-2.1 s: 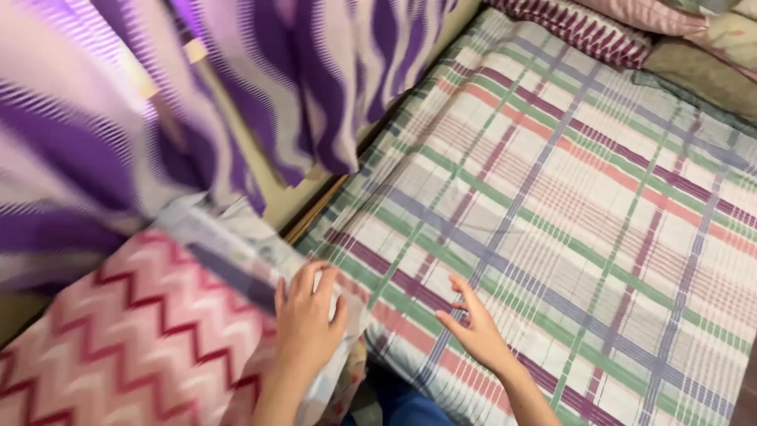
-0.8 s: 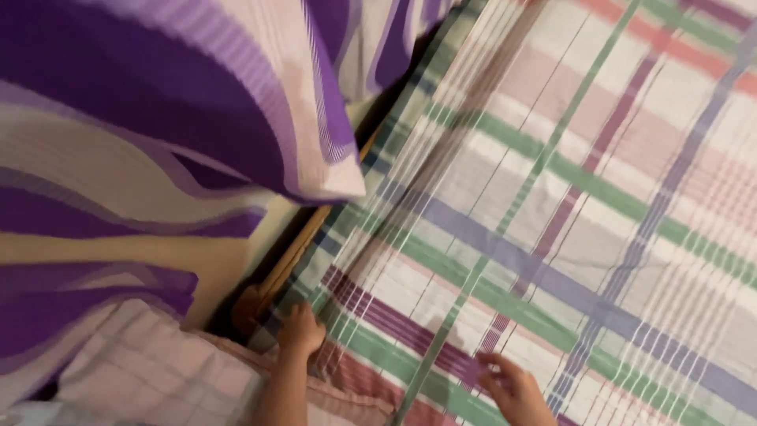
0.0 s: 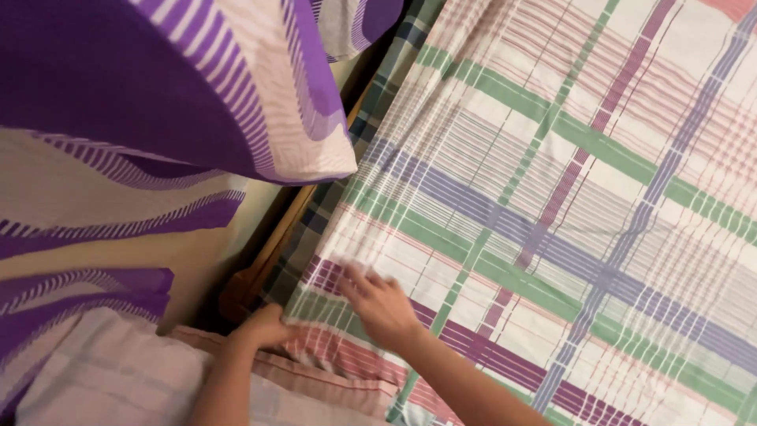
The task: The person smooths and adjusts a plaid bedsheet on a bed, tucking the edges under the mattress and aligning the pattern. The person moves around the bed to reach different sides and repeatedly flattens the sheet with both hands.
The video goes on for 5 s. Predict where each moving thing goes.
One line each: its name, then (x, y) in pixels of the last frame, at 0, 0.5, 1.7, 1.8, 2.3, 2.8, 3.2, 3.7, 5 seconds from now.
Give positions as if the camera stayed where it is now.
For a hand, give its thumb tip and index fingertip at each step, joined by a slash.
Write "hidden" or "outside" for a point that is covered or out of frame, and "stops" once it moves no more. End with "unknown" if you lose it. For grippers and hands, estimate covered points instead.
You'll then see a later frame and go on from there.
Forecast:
plaid bedsheet: (556, 201) (542, 228) (595, 172) (585, 174) (526, 242) (568, 247) (674, 194) (753, 276) (633, 353)
left hand: (313, 331)/(293, 327) (267, 333)/(260, 323) (303, 321)/(295, 317) (300, 320)/(291, 316) (253, 306)/(237, 301) (271, 331)/(272, 292) (282, 304)/(286, 295) (501, 412)/(510, 373) outside
right hand: (371, 305)/(335, 278) (316, 249)/(317, 251) (423, 310)/(403, 279) (394, 279)/(380, 254) (305, 228)/(307, 232) (384, 307)/(371, 277) (500, 370)/(481, 327) outside outside

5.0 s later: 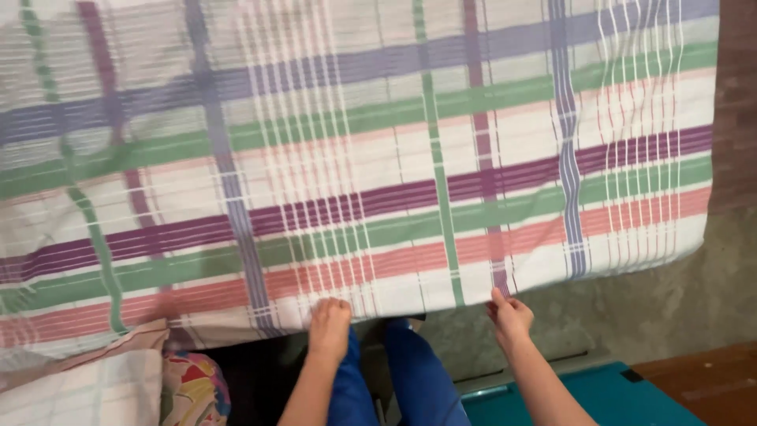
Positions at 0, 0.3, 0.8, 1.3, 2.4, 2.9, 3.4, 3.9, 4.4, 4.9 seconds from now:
plaid bedsheet: (367, 142) (338, 117) outside outside outside (266, 7) (247, 51) (236, 51) (209, 47) (305, 42)
left hand: (335, 319)/(341, 310) (309, 313)/(315, 309) (180, 250)/(168, 241) outside outside (6, 234)/(1, 238) (25, 295)/(13, 298) (57, 335)/(54, 334) outside (163, 286)/(144, 250)
right hand: (494, 289)/(502, 304) (487, 309)/(493, 319) (389, 235)/(394, 239) (196, 171)/(204, 166) (156, 111)/(150, 50) (223, 161)/(219, 112) (184, 199)/(169, 161) (90, 256)/(29, 233) (104, 206)/(56, 165) (251, 240)/(240, 190)

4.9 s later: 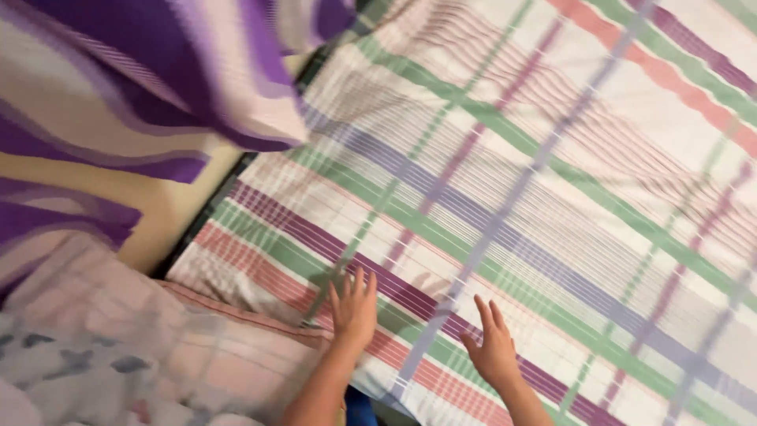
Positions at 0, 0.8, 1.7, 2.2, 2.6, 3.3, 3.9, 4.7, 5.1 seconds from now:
plaid bedsheet: (509, 189) (509, 189) (509, 189) (598, 334) (589, 367) (552, 104) stops
left hand: (366, 305)/(373, 271) outside outside outside outside outside outside outside outside
right hand: (459, 333)/(476, 295) outside outside outside outside outside outside outside outside

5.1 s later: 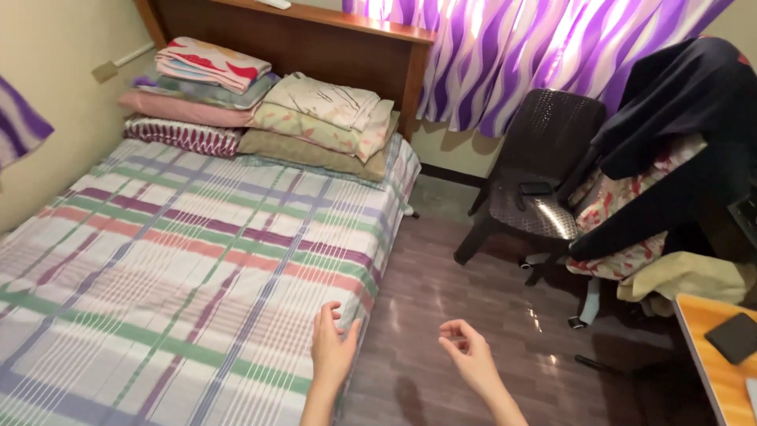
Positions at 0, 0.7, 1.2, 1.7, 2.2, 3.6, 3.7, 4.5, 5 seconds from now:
left hand: (357, 322)/(340, 307) (386, 178)/(370, 172) (363, 120)/(348, 115) (329, 89)/(316, 88) (325, 92)/(307, 95) (321, 126)/(307, 137) (317, 123)/(303, 134) (333, 118)/(321, 128) (357, 189)/(340, 193)
right hand: (442, 342)/(441, 334) (448, 188)/(445, 184) (431, 122)/(430, 122) (396, 102)/(395, 101) (365, 87)/(360, 87) (342, 116)/(337, 120) (340, 107)/(335, 111) (345, 96)/(339, 101) (363, 170)/(350, 169)

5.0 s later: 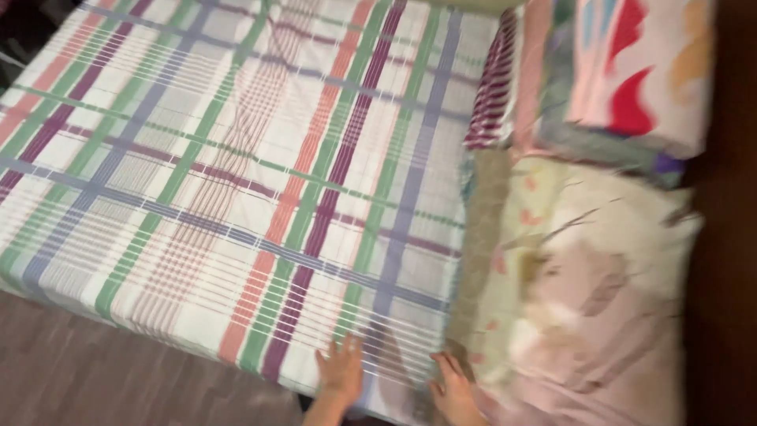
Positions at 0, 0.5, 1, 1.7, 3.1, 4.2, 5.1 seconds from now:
plaid bedsheet: (248, 172) (277, 249) (270, 242) (268, 209) (366, 266) (380, 270) (392, 305)
left hand: (354, 374)/(358, 338) (331, 324)/(338, 303) (300, 295)/(299, 274) (289, 294)/(290, 267) (281, 320)/(305, 288) outside/(422, 409) outside
right hand: (430, 382)/(430, 354) (348, 346)/(343, 323) (327, 320)/(330, 295) (316, 307)/(320, 285) (398, 420)/(413, 410) outside outside

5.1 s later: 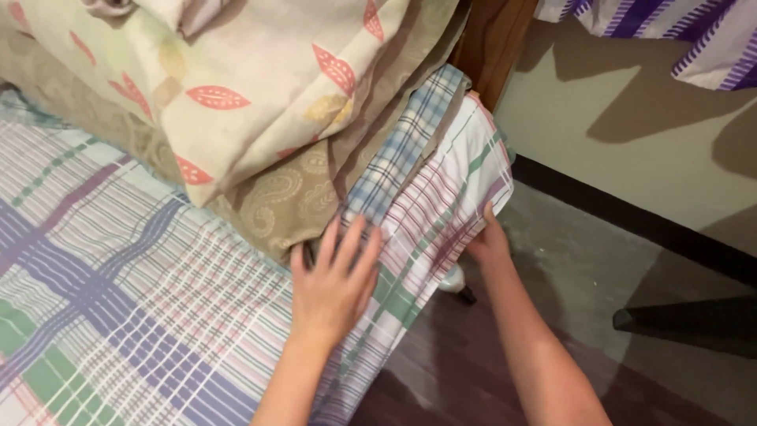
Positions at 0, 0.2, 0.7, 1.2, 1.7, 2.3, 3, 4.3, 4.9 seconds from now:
plaid bedsheet: (154, 296) (159, 293) (147, 293) (126, 311) (48, 386) outside outside hidden outside
left hand: (372, 264)/(381, 232) (376, 246)/(374, 211) (375, 239)/(375, 206) (375, 247)/(375, 210) outside outside outside outside outside
right hand: (488, 192)/(465, 193) (484, 188)/(470, 196) (508, 165)/(502, 169) (444, 244)/(434, 251) (401, 319)/(394, 316) outside/(218, 412) outside/(127, 414) outside outside

